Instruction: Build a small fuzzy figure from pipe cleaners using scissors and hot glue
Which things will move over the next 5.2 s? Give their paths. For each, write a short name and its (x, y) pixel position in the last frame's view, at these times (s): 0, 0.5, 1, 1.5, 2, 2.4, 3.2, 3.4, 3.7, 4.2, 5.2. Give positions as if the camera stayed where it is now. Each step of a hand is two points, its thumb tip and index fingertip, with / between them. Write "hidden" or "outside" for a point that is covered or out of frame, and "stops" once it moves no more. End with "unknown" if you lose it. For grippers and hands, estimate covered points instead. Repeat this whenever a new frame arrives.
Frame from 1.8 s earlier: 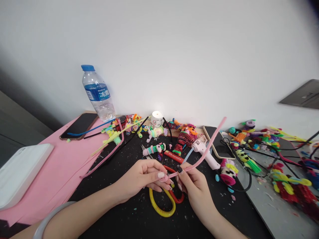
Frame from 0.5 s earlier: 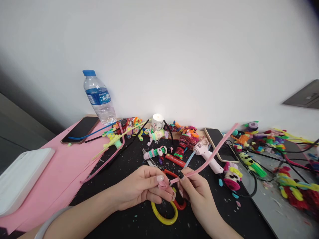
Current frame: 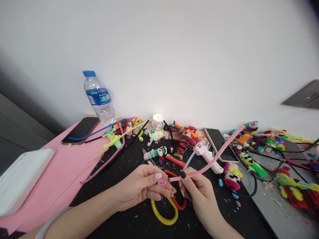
light pink pipe cleaner with knotted end: (206, 167) (208, 167) (207, 167) (201, 172) (204, 174) (199, 184) (182, 165) (197, 188) (190, 183) (197, 178) (192, 177)
left hand: (165, 173)/(166, 182) (166, 174)/(166, 181) (164, 169)/(162, 178) (162, 166)/(159, 176) (164, 170)/(163, 173) (163, 169)/(161, 166) (157, 162)/(154, 162) (163, 174)/(160, 172) (161, 169)/(164, 164) (161, 167)/(165, 161) (158, 163)/(158, 158)
right hand: (181, 174)/(181, 187) (181, 172)/(181, 185) (180, 173)/(180, 186) (176, 176)/(176, 192) (179, 176)/(179, 191) (173, 181)/(173, 195) (178, 178)/(181, 174) (170, 190)/(170, 185) (169, 188)/(170, 190) (172, 180)/(173, 182) (174, 186)/(171, 180)

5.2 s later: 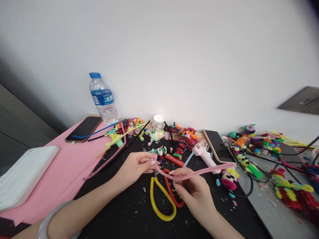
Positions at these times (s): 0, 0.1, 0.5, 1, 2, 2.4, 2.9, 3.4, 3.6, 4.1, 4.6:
light pink pipe cleaner with knotted end: (190, 175) (190, 178) (181, 174) (181, 173) (177, 201) (177, 211) (176, 224) (177, 229) (170, 231) (160, 233) (163, 234)
left hand: (159, 161)/(158, 157) (161, 165)/(161, 162) (168, 183)/(173, 180) (171, 205)/(175, 210) outside (164, 179)/(166, 177) (164, 175)/(164, 174) (162, 180)/(164, 182) (161, 179)/(165, 178) (163, 187)/(171, 187) (163, 192)/(174, 194)
right hand: (174, 183)/(171, 178) (169, 187)/(166, 180) (165, 189)/(166, 193) (170, 181)/(173, 185) (190, 159)/(189, 166) (186, 164)/(184, 171) (166, 180)/(167, 189) (166, 181)/(170, 185) (166, 185)/(168, 184) (166, 190)/(172, 179) (173, 174)/(172, 181)

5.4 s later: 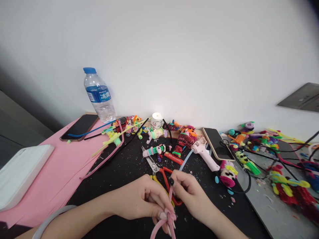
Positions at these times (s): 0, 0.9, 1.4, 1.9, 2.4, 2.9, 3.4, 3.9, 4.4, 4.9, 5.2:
light pink pipe cleaner with knotted end: (169, 217) (159, 192) (152, 182) (157, 187) (175, 184) (167, 179) (175, 175) (179, 167) (179, 168) (181, 166) (182, 165)
left hand: (169, 222)/(175, 218) outside/(183, 237) (174, 236)/(183, 238) outside/(182, 238) (171, 224)/(179, 223) (173, 220)/(179, 220) (172, 207)/(176, 208) (170, 191)/(178, 192) (171, 193)/(176, 199) stops
right hand: (170, 181)/(177, 193) (162, 201)/(167, 204) (172, 176)/(166, 186) (161, 199)/(168, 214) (174, 169)/(174, 184) (165, 188)/(169, 202) (169, 176)/(171, 191) (171, 173)/(173, 188) (172, 173)/(173, 189) stops

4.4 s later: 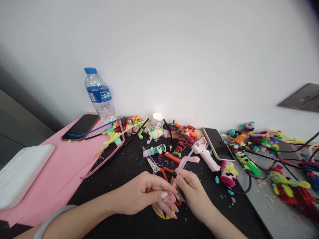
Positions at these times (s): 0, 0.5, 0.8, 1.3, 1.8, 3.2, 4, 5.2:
light pink pipe cleaner with knotted end: (179, 168) (182, 166) (182, 165) (183, 165) (187, 160) (184, 185) (184, 183) (172, 194)
left hand: (172, 193)/(177, 199) (172, 195)/(176, 201) (171, 194)/(177, 200) (172, 197)/(178, 203) (170, 192)/(178, 188) (161, 166)/(161, 160) (161, 166)/(163, 159) (163, 171)/(164, 165)
right hand: (172, 173)/(173, 189) (174, 171)/(173, 187) (174, 172)/(174, 188) (174, 173)/(174, 189) (176, 169)/(174, 182) (168, 179)/(164, 191) (169, 178)/(164, 191) (172, 178)/(172, 194)

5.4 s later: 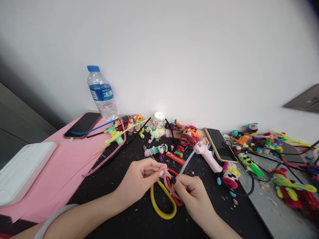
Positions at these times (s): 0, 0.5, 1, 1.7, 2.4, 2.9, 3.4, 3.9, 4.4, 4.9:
light pink pipe cleaner with knotted end: (172, 193) (170, 192) (169, 195) (172, 203) (178, 207) (176, 191) (179, 181) (178, 173) (186, 174) (186, 174)
left hand: (165, 172)/(166, 169) (165, 174)/(167, 172) (165, 178)/(170, 178) (164, 178)/(171, 180) (173, 230)/(181, 233) (172, 216)/(181, 219) (172, 212)/(179, 211) (172, 207)/(177, 205) (173, 197)/(171, 186) (173, 192)/(168, 185)
right hand: (173, 180)/(176, 199) (173, 181)/(177, 202) (170, 179)/(171, 197) (174, 174)/(171, 186) (186, 164)/(186, 172) (169, 187)/(175, 190) (174, 178)/(179, 183) (172, 180)/(176, 189) (173, 176)/(177, 185) (172, 177)/(176, 185)

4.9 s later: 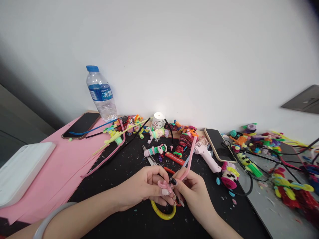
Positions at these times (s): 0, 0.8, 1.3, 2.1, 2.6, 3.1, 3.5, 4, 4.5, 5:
light pink pipe cleaner with knotted end: (185, 174) (187, 172) (187, 173) (190, 164) (188, 169) (195, 164) (188, 170) stops
left hand: (172, 192)/(168, 185) (168, 179)/(165, 176) (168, 176)/(163, 173) (167, 180)/(166, 171) (169, 183)/(163, 181) (169, 187)/(170, 171) (169, 175)/(165, 185) (166, 170)/(162, 182) (163, 165)/(165, 171) (164, 168)/(162, 177)
right hand: (171, 177)/(176, 186) (174, 176)/(178, 184) (176, 176)/(182, 183) (180, 165)/(183, 174) (179, 167)/(183, 177) (186, 162)/(187, 172) (177, 169)/(179, 178) (179, 169)/(181, 179) (180, 167)/(184, 176) (180, 166)/(183, 176)

